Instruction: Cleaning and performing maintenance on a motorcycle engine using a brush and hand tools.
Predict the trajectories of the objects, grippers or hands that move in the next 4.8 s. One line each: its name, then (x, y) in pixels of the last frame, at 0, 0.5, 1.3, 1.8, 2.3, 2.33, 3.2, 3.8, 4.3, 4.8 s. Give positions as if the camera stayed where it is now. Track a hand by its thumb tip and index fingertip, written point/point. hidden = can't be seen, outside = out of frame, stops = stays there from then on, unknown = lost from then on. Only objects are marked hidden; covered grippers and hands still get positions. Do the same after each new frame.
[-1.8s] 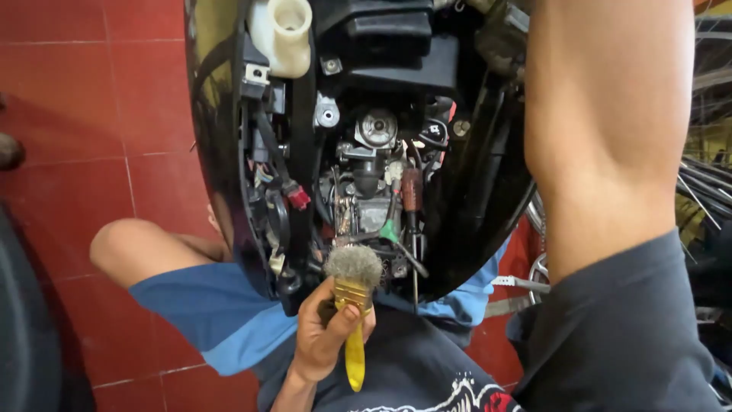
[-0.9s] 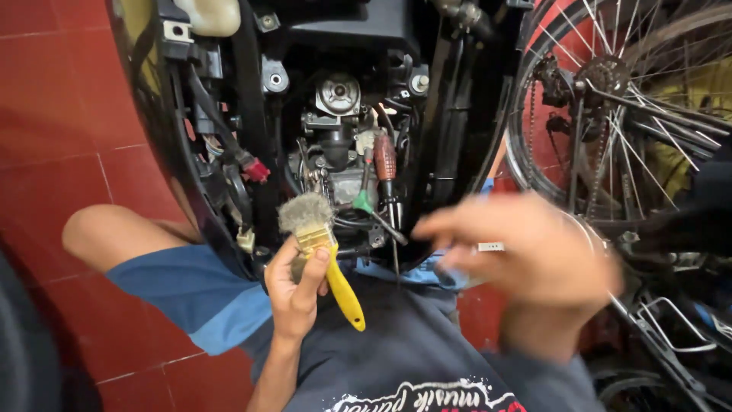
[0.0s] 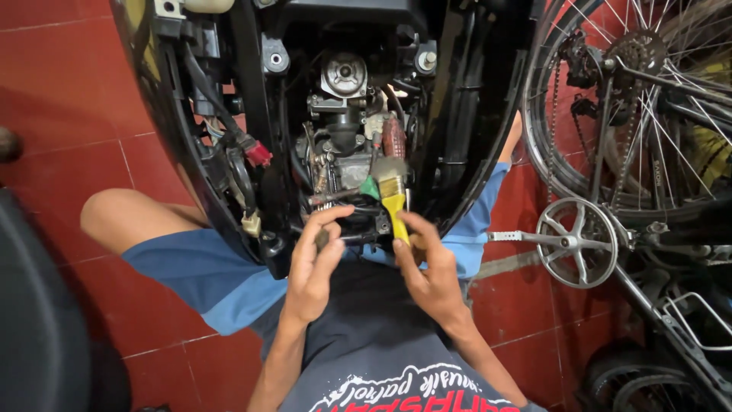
yellow-handled paintbrush: (393, 201) (394, 201) (388, 196) (388, 199) (389, 199) (389, 199) (455, 218) (501, 106) (471, 137) (468, 135)
left hand: (340, 239)/(348, 214) (325, 231)/(349, 223) (360, 231)/(364, 221) (344, 168)/(342, 157) (334, 164)/(341, 144) (333, 167)/(341, 146) (416, 221)/(417, 200) (353, 244)/(364, 232) (217, 189)/(169, 160) (251, 180)/(163, 156)
right hand: (398, 243)/(402, 214) (392, 253)/(398, 216) (388, 260)/(388, 230) (384, 257)/(384, 229) (386, 258)/(387, 229) (386, 258)/(387, 229) (432, 231)/(441, 211) (472, 80)/(476, 85) (446, 111)/(461, 136) (446, 163)/(451, 113)

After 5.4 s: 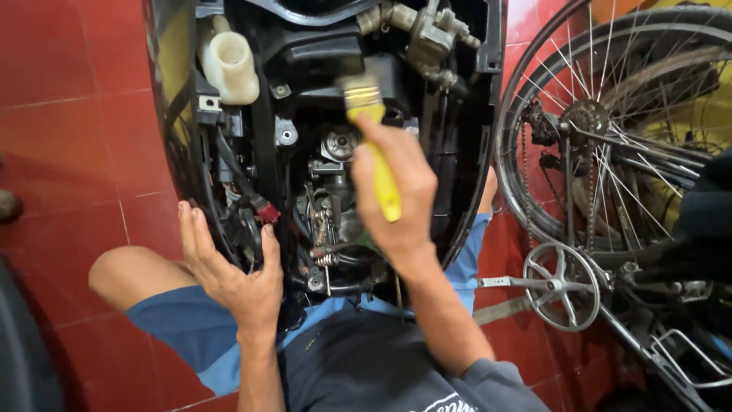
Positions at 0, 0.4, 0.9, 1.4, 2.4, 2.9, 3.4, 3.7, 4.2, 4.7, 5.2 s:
yellow-handled paintbrush: (373, 140) (371, 142) (320, 174) (286, 164) (327, 261) (324, 278) (320, 279) (326, 287) (319, 301) (436, 311) (385, 302)
left hand: (267, 225)/(199, 210) (268, 222)/(201, 209) (266, 223)/(198, 211) (266, 223)/(197, 210) (237, 237)/(204, 207) (234, 237)/(202, 209) (232, 237)/(205, 209) (232, 236)/(205, 209) (234, 236)/(209, 208) (247, 241)/(209, 213) (266, 249)/(224, 221)
right hand: (360, 153)/(359, 118) (360, 157)/(351, 134) (318, 187)/(302, 176) (284, 174)/(267, 159) (328, 269)/(319, 257) (318, 281)/(305, 271) (319, 290)/(306, 285) (320, 299)/(309, 293) (316, 311)/(313, 314) (429, 313)/(425, 302) (384, 312)/(378, 298)

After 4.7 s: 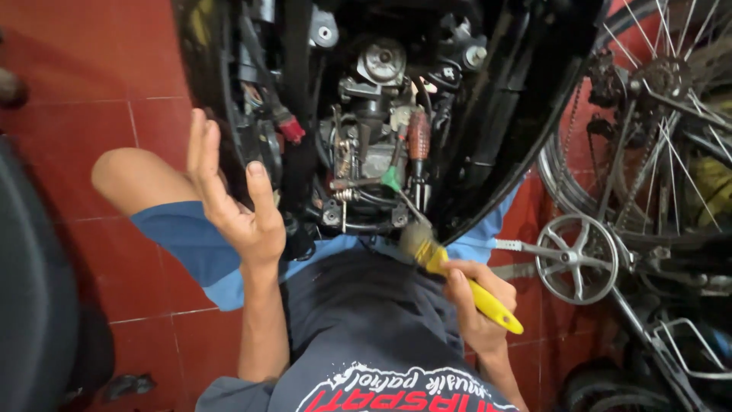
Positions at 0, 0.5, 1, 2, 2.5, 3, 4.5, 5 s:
yellow-handled paintbrush: (457, 275) (403, 256) (476, 232) (531, 150) (531, 142) (525, 105) (547, 52) (536, 135)
left hand: (258, 165)/(214, 124) (279, 179)/(232, 138) (383, 218)/(389, 206) (437, 219)/(445, 188) (435, 223)/(444, 191) (434, 225)/(444, 195) (430, 224)/(441, 199) (429, 224)/(439, 199)
right hand: (449, 276)/(447, 263) (400, 267)/(396, 250) (459, 238)/(455, 220) (518, 133)/(507, 136) (524, 121)/(520, 129) (512, 101)/(538, 58) (546, 42)/(537, 16) (537, 146)/(527, 122)

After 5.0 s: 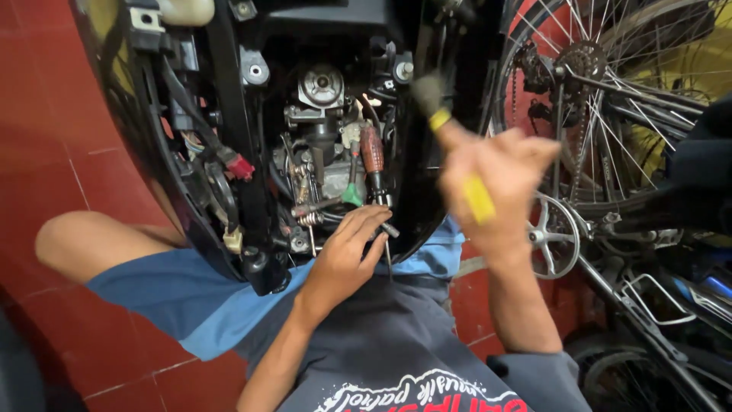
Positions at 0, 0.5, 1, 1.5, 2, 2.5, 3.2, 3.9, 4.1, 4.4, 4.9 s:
yellow-handled paintbrush: (454, 143) (415, 226) (359, 177) (369, 190) (386, 214) (422, 216) (441, 164) (438, 196) (454, 149) (440, 140) (460, 138)
left hand: (385, 239)/(389, 213) (386, 228)/(381, 195) (397, 152)/(389, 129) (400, 171)/(398, 160) (404, 197)/(403, 188) (434, 186)/(433, 180) (450, 135)/(460, 123) (448, 166)/(459, 154) (457, 125)/(462, 112) (462, 101)/(466, 86) (448, 107)/(457, 98)
right hand: (457, 153)/(443, 134) (413, 234)/(407, 227) (393, 262)/(412, 227) (461, 215)/(474, 192) (462, 214)/(467, 195) (461, 222)/(467, 205) (461, 223)/(464, 206) (464, 222)/(466, 206) (464, 226)/(466, 210) stops

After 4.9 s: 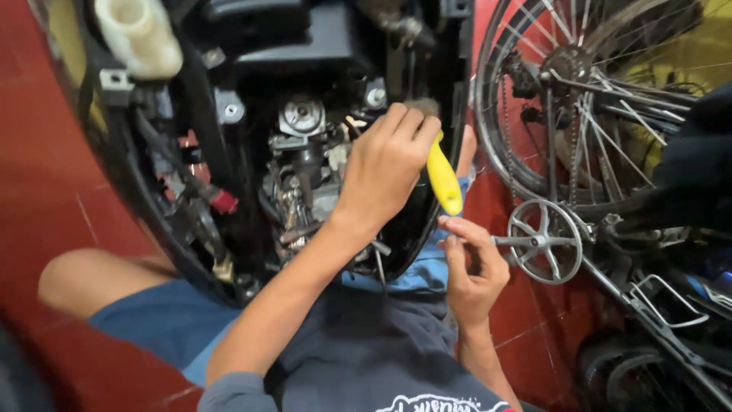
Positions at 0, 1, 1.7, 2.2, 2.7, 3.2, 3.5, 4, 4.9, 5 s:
yellow-handled paintbrush: (436, 157) (382, 239) (334, 168) (378, 205) (406, 258) (276, 300) (268, 299) (413, 218) (366, 325) (365, 315)
left hand: (422, 127)/(430, 119) (393, 220)/(402, 211) (381, 155)/(364, 149) (384, 186)/(383, 173) (387, 253)/(380, 232) (191, 316)/(176, 308) (227, 300)/(199, 295) (239, 251)/(216, 239) (251, 266)/(258, 257) (248, 267)/(257, 256)
right hand: (451, 236)/(448, 227) (453, 227)/(447, 222) (453, 228)/(447, 224) (454, 227)/(451, 222) (386, 257)/(392, 239) (279, 312)/(264, 292) (268, 313)/(253, 299) (412, 220)/(400, 206) (359, 322)/(352, 313) (360, 319)/(352, 309)

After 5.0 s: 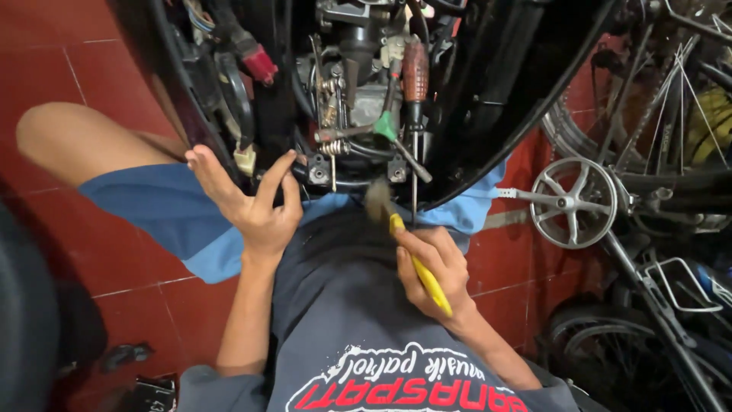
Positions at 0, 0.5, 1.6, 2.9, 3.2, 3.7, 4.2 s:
yellow-handled paintbrush: (406, 245) (377, 255) (392, 236) (404, 233) (413, 232) (403, 227) (404, 225)
left hand: (282, 165)/(293, 155) (314, 191)/(308, 173) (337, 212)/(344, 194) (359, 207)/(361, 199) (346, 200)/(361, 194) (363, 206)/(369, 195) (354, 204)/(352, 189)
right hand: (399, 248)/(392, 235) (373, 257)/(367, 245) (390, 241)/(383, 228) (394, 235)/(387, 220) (407, 237)/(400, 215) (400, 239)/(393, 212) (407, 228)/(390, 210)

